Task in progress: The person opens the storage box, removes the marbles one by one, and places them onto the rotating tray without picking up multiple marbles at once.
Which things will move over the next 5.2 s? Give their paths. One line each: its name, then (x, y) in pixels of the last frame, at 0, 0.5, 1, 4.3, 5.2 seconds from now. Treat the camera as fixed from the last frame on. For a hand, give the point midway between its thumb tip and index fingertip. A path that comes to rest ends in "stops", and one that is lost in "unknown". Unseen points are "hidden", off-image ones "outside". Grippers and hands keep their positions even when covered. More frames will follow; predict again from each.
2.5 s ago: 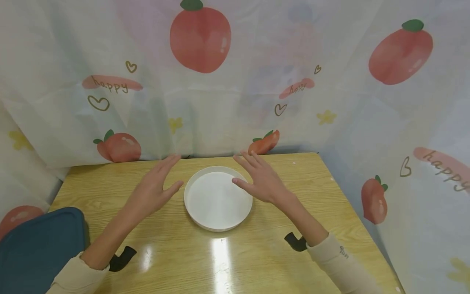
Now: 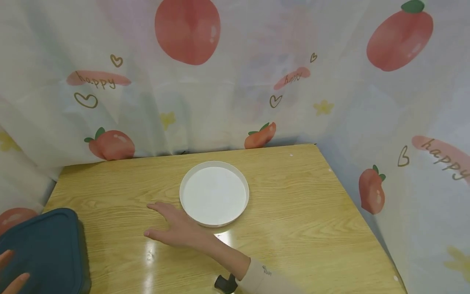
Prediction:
dark blue box lid: (34, 256) (34, 256) (34, 256) (105, 222) (135, 211)
dark blue storage box: (40, 262) (40, 262) (40, 262) (108, 226) (136, 215)
right hand: (155, 217) (134, 228) (115, 239) (149, 218) (173, 213)

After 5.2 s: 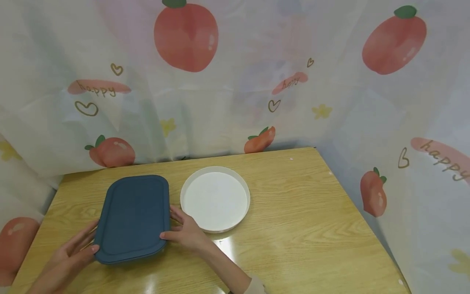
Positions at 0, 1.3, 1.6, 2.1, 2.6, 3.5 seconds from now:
dark blue box lid: (134, 217) (146, 216) stops
dark blue storage box: (136, 221) (147, 219) stops
left hand: (109, 229) (125, 231) (126, 230) (130, 232) (163, 246) (175, 261)
right hand: (173, 218) (180, 222) (180, 231) stops

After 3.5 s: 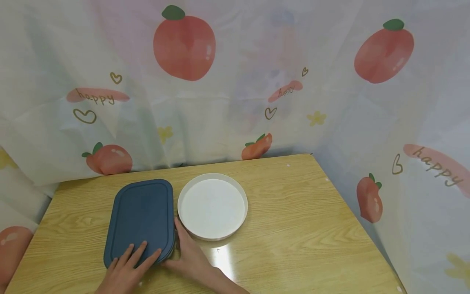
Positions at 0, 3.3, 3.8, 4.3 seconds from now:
dark blue box lid: (141, 222) hidden hidden (46, 248)

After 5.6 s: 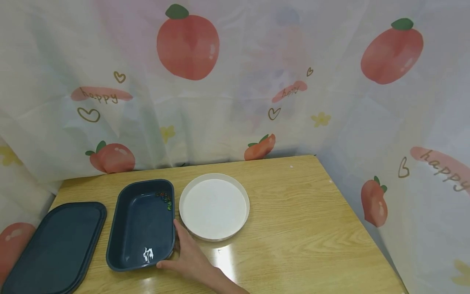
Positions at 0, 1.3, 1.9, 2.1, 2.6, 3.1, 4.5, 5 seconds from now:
right hand: (175, 238) (177, 232) (193, 223) (199, 223) (217, 225) (227, 224) (235, 224) (235, 225)

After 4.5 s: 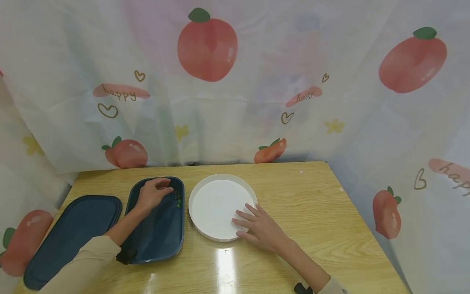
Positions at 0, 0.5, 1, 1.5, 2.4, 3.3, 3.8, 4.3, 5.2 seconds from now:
small glass marble: hidden hidden (169, 192) (168, 191) (168, 176) (202, 175) (220, 184) (226, 196) (223, 199)
left hand: (180, 184) (177, 187) (177, 190) (177, 190) (176, 176) (211, 175) (230, 185) (235, 196) (232, 199)

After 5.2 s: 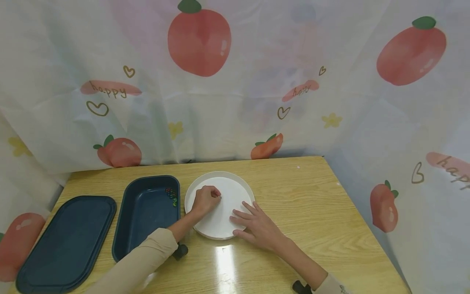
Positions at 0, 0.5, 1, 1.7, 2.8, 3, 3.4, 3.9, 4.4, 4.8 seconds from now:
small glass marble: hidden hidden hidden hidden hidden hidden (167, 189) (167, 188) (167, 184) (173, 177)
left hand: (228, 196) (228, 197) (228, 191) (198, 173) (175, 187) (176, 187) (176, 188) (175, 187) (175, 182) (181, 175)

